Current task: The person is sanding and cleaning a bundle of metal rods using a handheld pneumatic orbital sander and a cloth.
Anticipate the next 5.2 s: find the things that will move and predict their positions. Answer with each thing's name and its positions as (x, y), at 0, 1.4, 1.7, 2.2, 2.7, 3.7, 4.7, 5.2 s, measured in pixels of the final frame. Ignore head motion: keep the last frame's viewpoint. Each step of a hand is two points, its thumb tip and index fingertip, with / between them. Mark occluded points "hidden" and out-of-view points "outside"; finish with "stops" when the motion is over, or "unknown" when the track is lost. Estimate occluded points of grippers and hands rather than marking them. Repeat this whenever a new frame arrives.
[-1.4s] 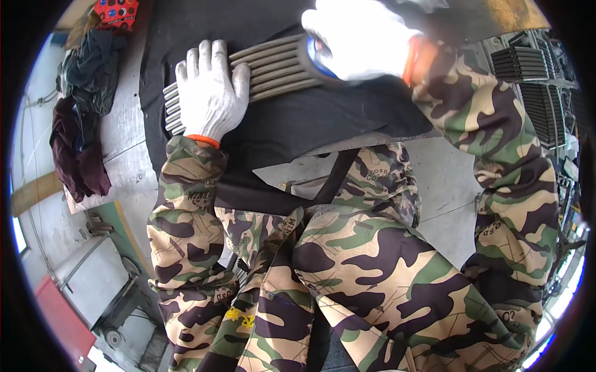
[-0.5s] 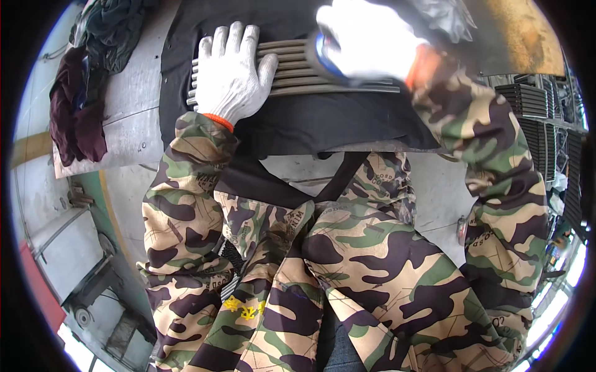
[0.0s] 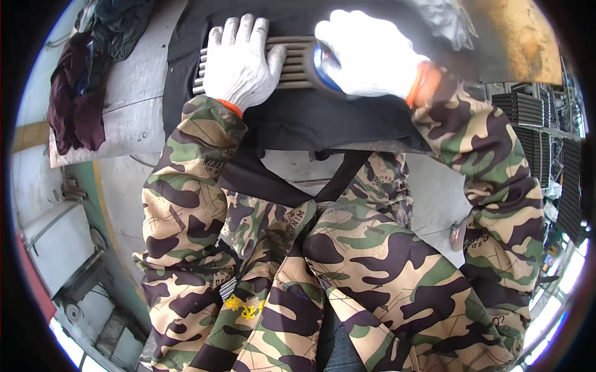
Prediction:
blue pneumatic orbital sander: (328, 65) (349, 57) (349, 58) (328, 44) (311, 47) (327, 51) (354, 66) (369, 65)
left hand: (275, 45)/(262, 19) (265, 51)/(255, 22) (254, 60)/(242, 31) (256, 67)/(243, 37) (256, 61)/(242, 35) (261, 53)/(249, 27) (258, 52)/(250, 25) (248, 54)/(240, 29)
right hand: (327, 45)/(326, 31) (355, 44)/(353, 30) (353, 47)/(359, 36) (331, 32)/(336, 24) (309, 30)/(313, 19) (317, 32)/(325, 23) (359, 41)/(364, 32) (373, 53)/(379, 42)

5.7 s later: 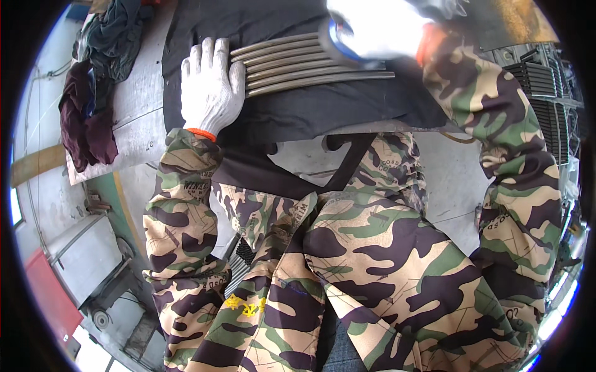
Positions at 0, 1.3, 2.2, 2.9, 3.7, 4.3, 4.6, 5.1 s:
blue pneumatic orbital sander: (342, 39) (283, 38) (304, 39) (325, 37) (345, 32) (308, 40) (299, 44) (302, 48)
bundle of metal rods: (290, 62) (277, 66) (283, 59) (288, 55) (291, 54) (285, 59) (277, 57) (278, 59)
left hand: (237, 62)/(223, 38) (239, 54)/(222, 32) (232, 51)/(225, 29) (224, 47)/(227, 34) (222, 47)/(214, 30) (229, 44)/(224, 27) (241, 44)/(226, 20) (244, 44)/(221, 23)
right hand: (339, 24)/(344, 14) (271, 16)/(275, 5) (289, 17)/(296, 8) (317, 18)/(325, 7) (336, 15)/(341, 6) (305, 21)/(310, 12) (294, 29)/(295, 17) (296, 38)/(296, 26)

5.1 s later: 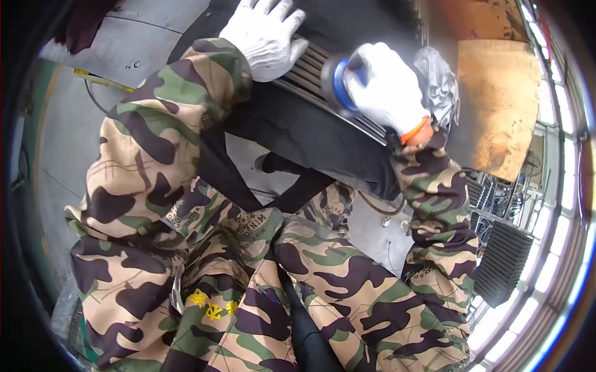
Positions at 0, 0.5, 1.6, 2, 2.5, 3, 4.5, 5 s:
blue pneumatic orbital sander: (346, 84) (341, 73) (331, 69) (362, 81) (363, 87) (358, 83) (336, 75) (323, 68)
bundle of metal rods: (314, 74) (311, 68) (302, 66) (321, 72) (316, 76) (325, 68) (304, 66) (294, 70)
left hand: (302, 40)/(301, 7) (308, 31)/(303, 1) (306, 25)/outside (308, 52)/(314, 22) (291, 85)/(321, 37) (317, 48)/(323, 16) (286, 41)/(297, 15) (286, 35)/(297, 12)
right hand: (350, 73)/(357, 66) (345, 63)/(354, 54) (340, 53)/(348, 43) (368, 67)/(375, 60) (372, 73)/(380, 69) (368, 65)/(377, 63) (351, 50)/(357, 47) (343, 51)/(343, 39)

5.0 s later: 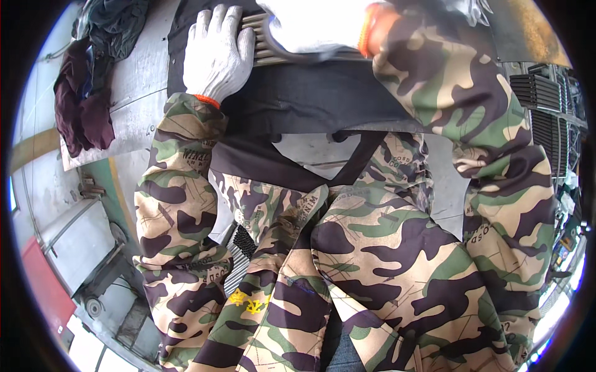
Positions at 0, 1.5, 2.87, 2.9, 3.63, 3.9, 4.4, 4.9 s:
blue pneumatic orbital sander: (284, 35) (372, 29) (303, 8) (301, 8) (323, 13) (313, 10) (304, 13) (306, 17)
bundle of metal rods: (277, 48) (305, 29) (288, 35) (287, 36) (296, 29) (287, 33) (283, 27) (286, 41)
left hand: (244, 29)/(236, 5) (230, 24)/(219, 4) (247, 21)/outside (245, 23)/outside (261, 7)/outside (250, 13)/outside (241, 4)/outside (245, 28)/(221, 4)
right hand: (284, 9)/outside (368, 6)/outside outside outside outside outside outside outside

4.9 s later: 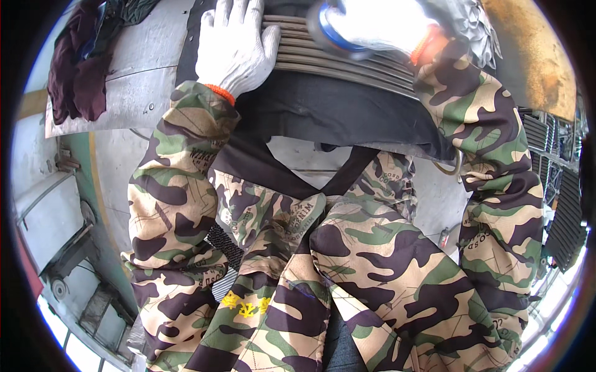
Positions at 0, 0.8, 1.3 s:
blue pneumatic orbital sander: (334, 28) (345, 32) (364, 36)
left hand: (269, 24)/outside (264, 18)/outside (256, 23)/outside
right hand: (332, 1)/outside (344, 4)/outside (369, 15)/(374, 9)

